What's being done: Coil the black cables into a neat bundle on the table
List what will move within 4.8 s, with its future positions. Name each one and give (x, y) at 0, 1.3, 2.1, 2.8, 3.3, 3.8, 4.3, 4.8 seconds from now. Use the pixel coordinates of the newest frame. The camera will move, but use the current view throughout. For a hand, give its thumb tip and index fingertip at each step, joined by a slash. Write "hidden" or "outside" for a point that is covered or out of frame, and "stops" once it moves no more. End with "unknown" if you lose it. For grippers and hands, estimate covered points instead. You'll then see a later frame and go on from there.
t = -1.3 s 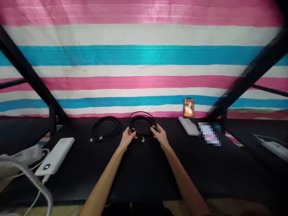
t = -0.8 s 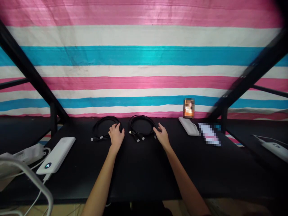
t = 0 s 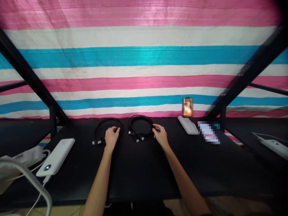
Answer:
coiled black cable: (108, 130) (109, 131) (112, 124) (129, 124) (133, 125) (134, 128) (126, 124) (131, 121)
left hand: (119, 128)/(118, 129) (123, 133)/(120, 132) (124, 125)/(122, 125) (124, 131)/(125, 132) (120, 130)/(125, 132) (130, 128)/(132, 131) (112, 128)/(116, 124) (118, 133)/(120, 128)
right hand: (154, 129)/(153, 125) (154, 129)/(152, 126) (147, 129)/(144, 128) (148, 128)/(142, 126) (157, 124)/(151, 120) (153, 126)/(148, 122) (153, 125)/(149, 121) (165, 121)/(158, 116)

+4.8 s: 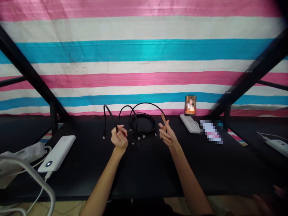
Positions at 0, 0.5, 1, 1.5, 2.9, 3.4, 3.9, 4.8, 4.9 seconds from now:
coiled black cable: (133, 119) (137, 127) (139, 138) (142, 140) (143, 124) (143, 119) (143, 122) stops
left hand: (119, 131)/(121, 126) (150, 139)/(150, 139) (135, 126)/(127, 116) (137, 131)/(138, 132) (149, 135)/(152, 140) (140, 128)/(139, 129) (141, 127)/(135, 123) (128, 124)/(128, 125) (127, 124)/(127, 125)
right hand: (167, 119)/(160, 114) (149, 126)/(145, 122) (147, 130)/(143, 126) (147, 131)/(148, 123) (158, 121)/(158, 128) (148, 125)/(145, 130) (150, 124)/(149, 124) (158, 123)/(157, 122) (159, 122)/(158, 122)

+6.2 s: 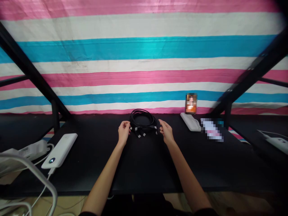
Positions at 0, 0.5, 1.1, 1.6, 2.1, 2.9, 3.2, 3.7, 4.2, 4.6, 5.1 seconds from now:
coiled black cable: (143, 121) (143, 121) (143, 121) (143, 121) (143, 121) (143, 120) (142, 121) (143, 121) (143, 121) (141, 121) (134, 122)
coiled black cable: (143, 124) (143, 124) (143, 124) (143, 124) (143, 124) (143, 124) (142, 124) (143, 124) (143, 124) (141, 124) (134, 124)
left hand: (130, 123)/(130, 123) (130, 123)/(130, 123) (130, 123)/(130, 123) (130, 123)/(130, 123) (129, 123)/(129, 123) (138, 127)/(138, 121) (141, 133)/(142, 125) (140, 132)/(142, 125) (140, 133)/(142, 126) (140, 131)/(140, 127) (142, 133)/(139, 129)
right hand: (159, 120)/(159, 120) (158, 120)/(159, 122) (158, 121)/(160, 121) (158, 122)/(160, 121) (160, 122)/(160, 122) (154, 125)/(157, 120) (154, 124)/(157, 120) (154, 124)/(157, 120) (155, 124)/(157, 120) (153, 125)/(157, 121) (150, 127)/(150, 123)

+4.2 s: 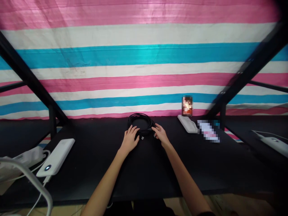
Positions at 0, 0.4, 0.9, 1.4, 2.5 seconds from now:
coiled black cable: (140, 124) (139, 124) (132, 125) (126, 126) (122, 127)
coiled black cable: (140, 127) (139, 127) (132, 128) (126, 129) (122, 130)
left hand: (138, 136)/(140, 129) (138, 134)/(138, 130) (140, 137)/(137, 132) (133, 137)/(129, 134) (132, 136)/(129, 134)
right hand: (153, 127)/(155, 123) (151, 128)/(155, 123) (148, 130)/(148, 126) (150, 129)/(150, 126) (149, 131)/(148, 129)

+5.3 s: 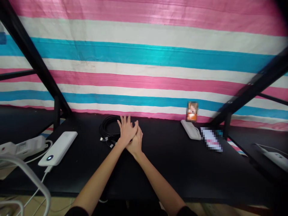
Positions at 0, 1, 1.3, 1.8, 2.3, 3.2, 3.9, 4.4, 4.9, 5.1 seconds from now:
coiled black cable: (112, 127) (109, 126) (111, 127) (110, 130) (108, 127) (100, 119) (96, 107) (108, 123) (107, 119) (110, 111)
coiled black cable: (112, 130) (109, 128) (110, 131) (110, 135) (106, 130) (106, 126) stops
left hand: (137, 122)/(130, 115) (116, 135)/(116, 131) (119, 135)/(117, 129) (109, 138)/(111, 135) (116, 133)/(114, 127) (96, 118)/(97, 115) (88, 94)/(86, 93) (119, 133)/(118, 124) (95, 115)/(94, 113) (99, 103)/(99, 98)
right hand: (122, 139)/(130, 123) (124, 142)/(122, 132) (126, 140)/(125, 131) (128, 140)/(127, 132) (122, 135)/(123, 129) (124, 136)/(121, 132) (129, 138)/(125, 137) (129, 135)/(126, 134) (130, 138)/(127, 136) (130, 138)/(127, 136)

